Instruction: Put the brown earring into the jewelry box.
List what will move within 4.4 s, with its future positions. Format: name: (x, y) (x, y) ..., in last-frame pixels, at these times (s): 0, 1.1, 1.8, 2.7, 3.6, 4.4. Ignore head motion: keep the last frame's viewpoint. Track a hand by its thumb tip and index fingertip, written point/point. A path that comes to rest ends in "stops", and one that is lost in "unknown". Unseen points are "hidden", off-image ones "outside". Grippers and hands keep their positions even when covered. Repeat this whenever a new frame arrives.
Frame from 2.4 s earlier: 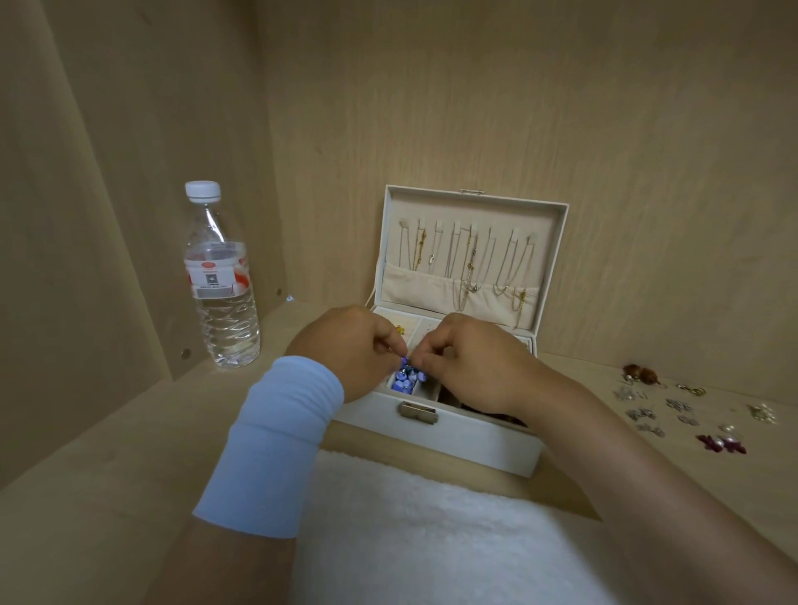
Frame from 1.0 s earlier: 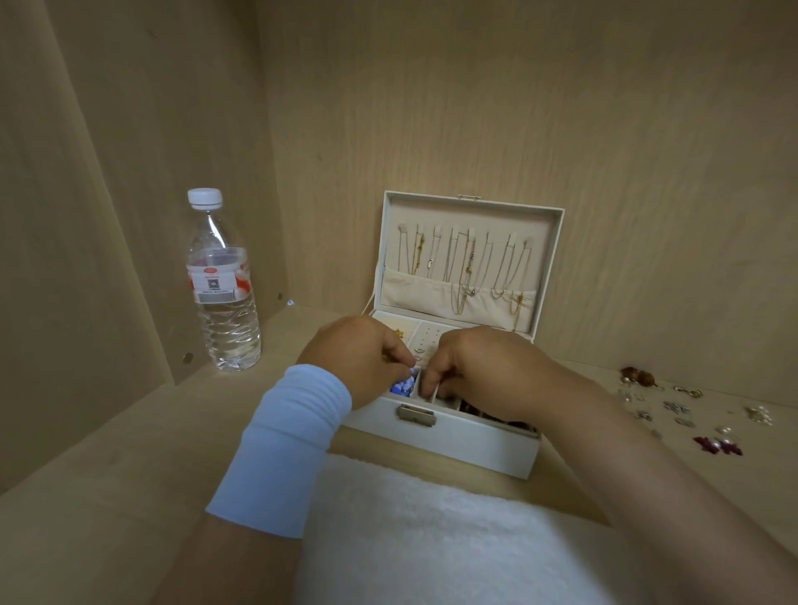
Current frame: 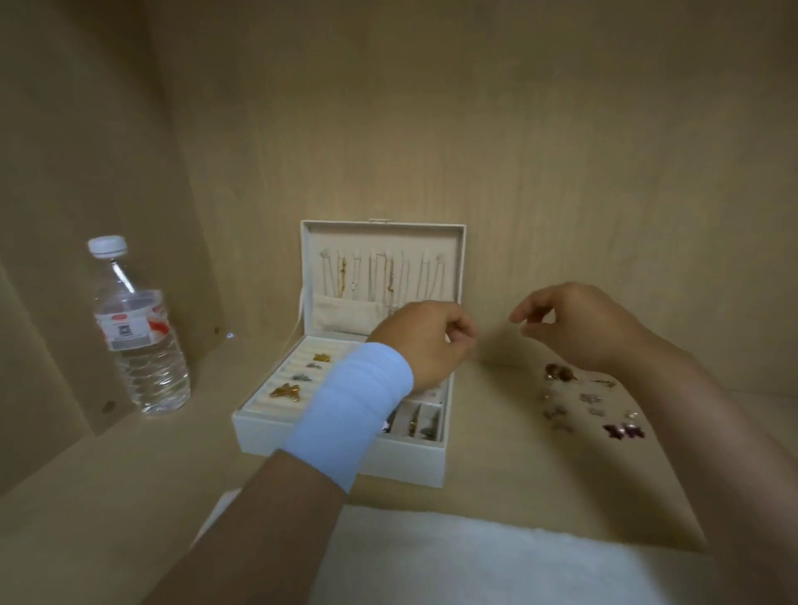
brown bead earring: (552, 371) (559, 366) (397, 335) (345, 407) (345, 415) (345, 415)
brown bead earring: (566, 373) (569, 368) (446, 347) (360, 373) (359, 378) (354, 400)
left hand: (468, 340)/(477, 337) (550, 373)/(565, 365) (392, 351)/(404, 328) (349, 399)/(359, 393) (338, 385)/(347, 390) (353, 383)/(359, 386)
right hand: (523, 327)/(511, 322) (573, 363)/(561, 364) (451, 350)/(439, 343) (362, 368)/(358, 367) (358, 367)/(353, 369) (383, 373)/(370, 375)

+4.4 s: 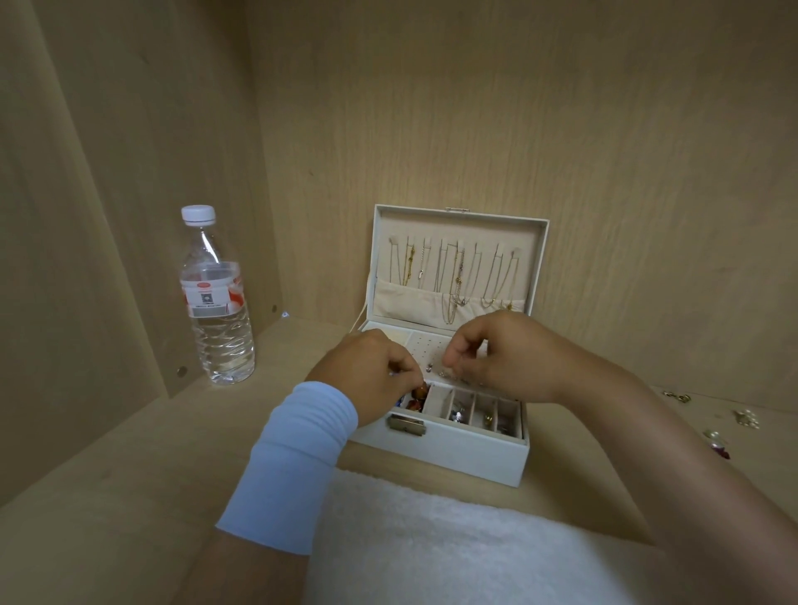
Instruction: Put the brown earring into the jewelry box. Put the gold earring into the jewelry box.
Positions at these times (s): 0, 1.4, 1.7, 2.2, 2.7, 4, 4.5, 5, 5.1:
pale gold earrings: (620, 402) (620, 402) (620, 402) (620, 402) (620, 402) (614, 352) (488, 376) (438, 394) (438, 409)
left hand: (421, 372)/(425, 376) (440, 387)/(439, 380) (435, 390)/(439, 383) (521, 342)/(532, 337) (641, 371)/(656, 376) (595, 345)/(595, 347) (479, 375)/(483, 375) (434, 364)/(433, 367) (436, 362)/(436, 365)
right hand: (453, 365)/(441, 366) (457, 382)/(435, 394) (457, 396)/(436, 412) (569, 348)/(551, 349) (705, 388)/(694, 386) (625, 346)/(619, 353) (502, 376)/(502, 367) (437, 384)/(436, 383) (445, 370)/(440, 374)

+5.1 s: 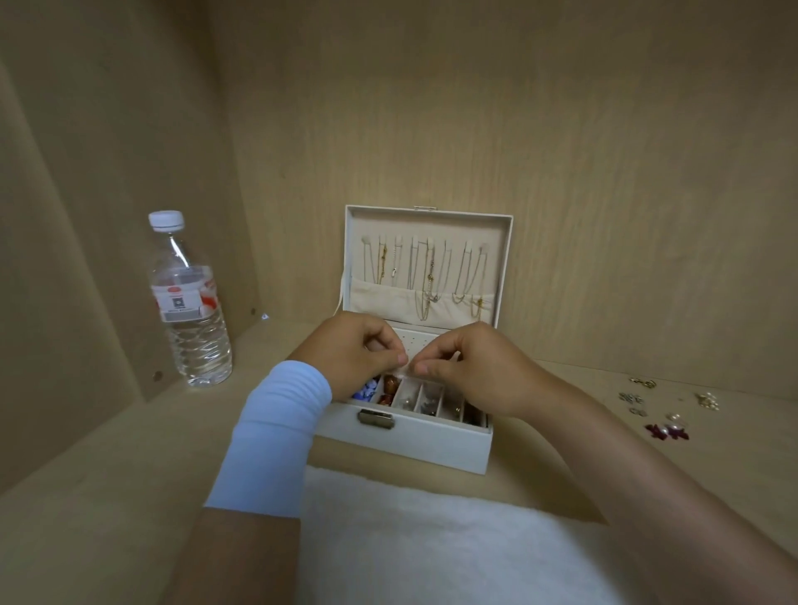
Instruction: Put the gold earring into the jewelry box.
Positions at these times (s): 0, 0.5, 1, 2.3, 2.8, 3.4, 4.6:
silver flower earring: hidden hidden hidden (585, 366) (518, 313) (390, 294) (378, 297)
silver flower earring: hidden hidden hidden (592, 360) (526, 310) (393, 275) (385, 348)
left hand: (405, 357)/(404, 360) (429, 358)/(426, 366) (581, 388)/(595, 394) (582, 365)/(595, 370) (524, 311)/(521, 312) (387, 298)/(393, 302) (369, 294)/(379, 295)
right hand: (413, 365)/(409, 369) (446, 354)/(441, 361) (614, 389)/(601, 389) (603, 369)/(596, 356) (520, 326)/(522, 310) (394, 287)/(393, 274) (384, 316)/(381, 323)

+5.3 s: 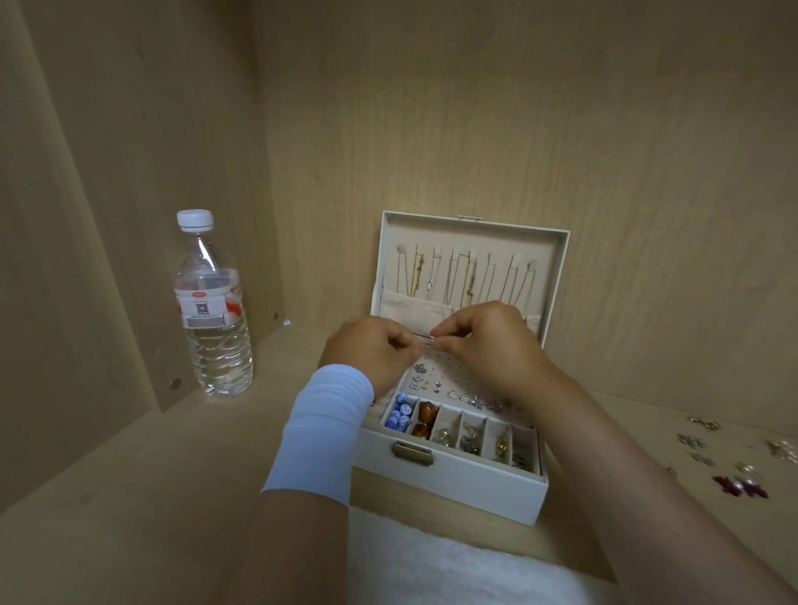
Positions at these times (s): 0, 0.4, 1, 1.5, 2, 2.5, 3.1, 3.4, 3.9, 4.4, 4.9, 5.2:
silver flower earring: (428, 338) (423, 357) (420, 358) (419, 357) (418, 362) stops
silver bow earring: (656, 468) (656, 468) (656, 468) (656, 468) (656, 468) (656, 468) (656, 468) (658, 472) (640, 421) (559, 378) (452, 340) (431, 333)
silver bow earring: (671, 472) (671, 472) (671, 472) (671, 472) (671, 472) (673, 474) (676, 478) (677, 480) (656, 429) (604, 403) (458, 340) (447, 360)
left hand: (421, 346)/(425, 352) (417, 348)/(412, 355) (415, 359)/(412, 368) (410, 357)/(410, 369) (406, 354)/(406, 367) (475, 339)/(475, 343) (677, 448)/(693, 458) (665, 473)/(668, 470) (643, 423)/(657, 425) (553, 380)/(565, 380) (444, 344)/(460, 336) (423, 329)/(423, 329)
right hand: (432, 341)/(429, 336) (423, 356)/(426, 355) (420, 359)/(423, 356) (423, 355)/(423, 356) (426, 354)/(420, 360) (496, 333)/(485, 338) (727, 462)/(706, 462) (688, 489)/(676, 471) (674, 435)/(658, 437) (621, 406)/(608, 405) (461, 341)/(455, 328) (446, 364)/(448, 363)

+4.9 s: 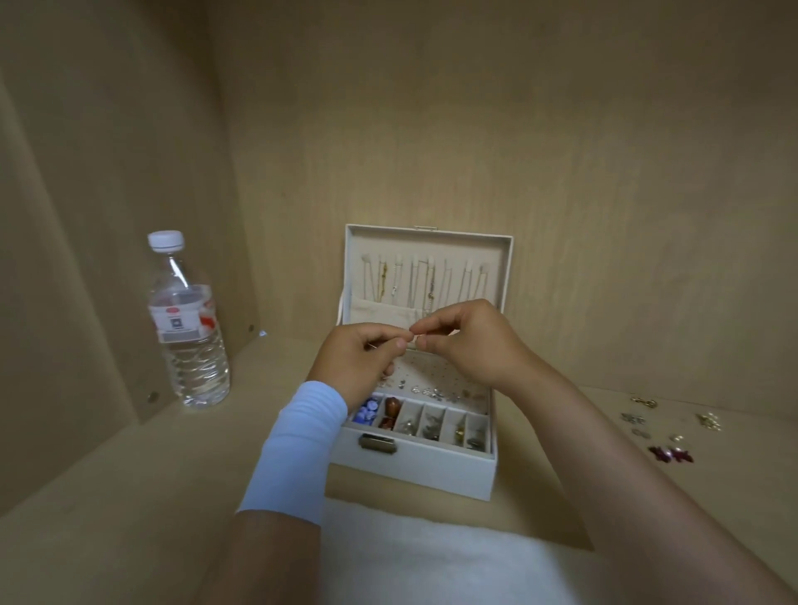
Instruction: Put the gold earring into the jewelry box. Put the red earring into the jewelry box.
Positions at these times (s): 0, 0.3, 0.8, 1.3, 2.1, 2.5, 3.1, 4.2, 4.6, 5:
silver bow earring: (408, 339) (390, 334) (383, 319) (393, 321) (391, 313) (397, 354) (393, 364) stops
silver bow earring: (414, 339) (407, 359) (393, 370) stops
left hand: (401, 343)/(414, 335) (382, 331)/(382, 331) (379, 316)/(382, 317) (384, 317)/(391, 324) (386, 314)/(395, 334) (393, 361)/(393, 364) (381, 354)/(391, 358) (535, 364)/(541, 365) (622, 389)/(634, 391) (638, 395)/(647, 393)
right hand: (416, 340)/(410, 329) (406, 362)/(408, 361) (393, 366)/(399, 370) (387, 333)/(387, 314) (398, 317)/(390, 313) (399, 354)/(395, 352) (392, 362)/(392, 359) (566, 366)/(548, 364) (664, 399)/(642, 391) (646, 399)/(636, 399)

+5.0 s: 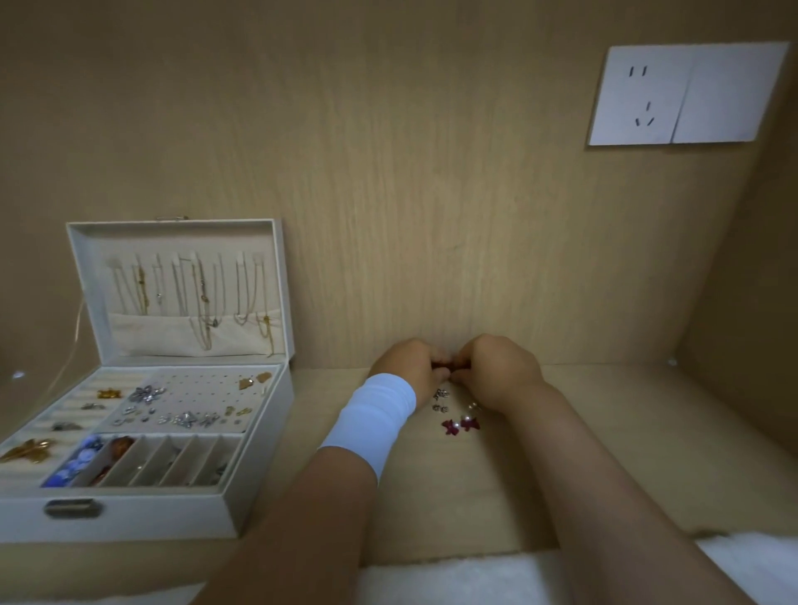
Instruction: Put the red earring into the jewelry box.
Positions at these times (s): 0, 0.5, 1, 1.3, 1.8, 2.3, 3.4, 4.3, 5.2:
small red and gold earring: hidden (442, 377) (439, 370) (427, 362) (292, 338) (99, 349) (78, 363) (67, 364) (77, 346)
small red and gold earring: (451, 371) (452, 366) (450, 360) (440, 350) (315, 336) (146, 335) (128, 339) (133, 401) (137, 404)
left hand: (446, 370)/(458, 365) (432, 371)/(430, 380) (438, 373)/(435, 379) (420, 362)/(428, 372) (307, 340)/(316, 348) (155, 349)/(161, 342) (117, 353)/(136, 357) (99, 343)/(109, 344) (112, 334)/(129, 338)
right hand: (454, 371)/(449, 373) (463, 361)/(452, 368) (462, 355)/(451, 365) (445, 351)/(437, 358) (321, 331)/(318, 345) (155, 329)/(155, 337) (150, 339)/(145, 328) (150, 394)/(159, 392) (118, 365)/(116, 335)

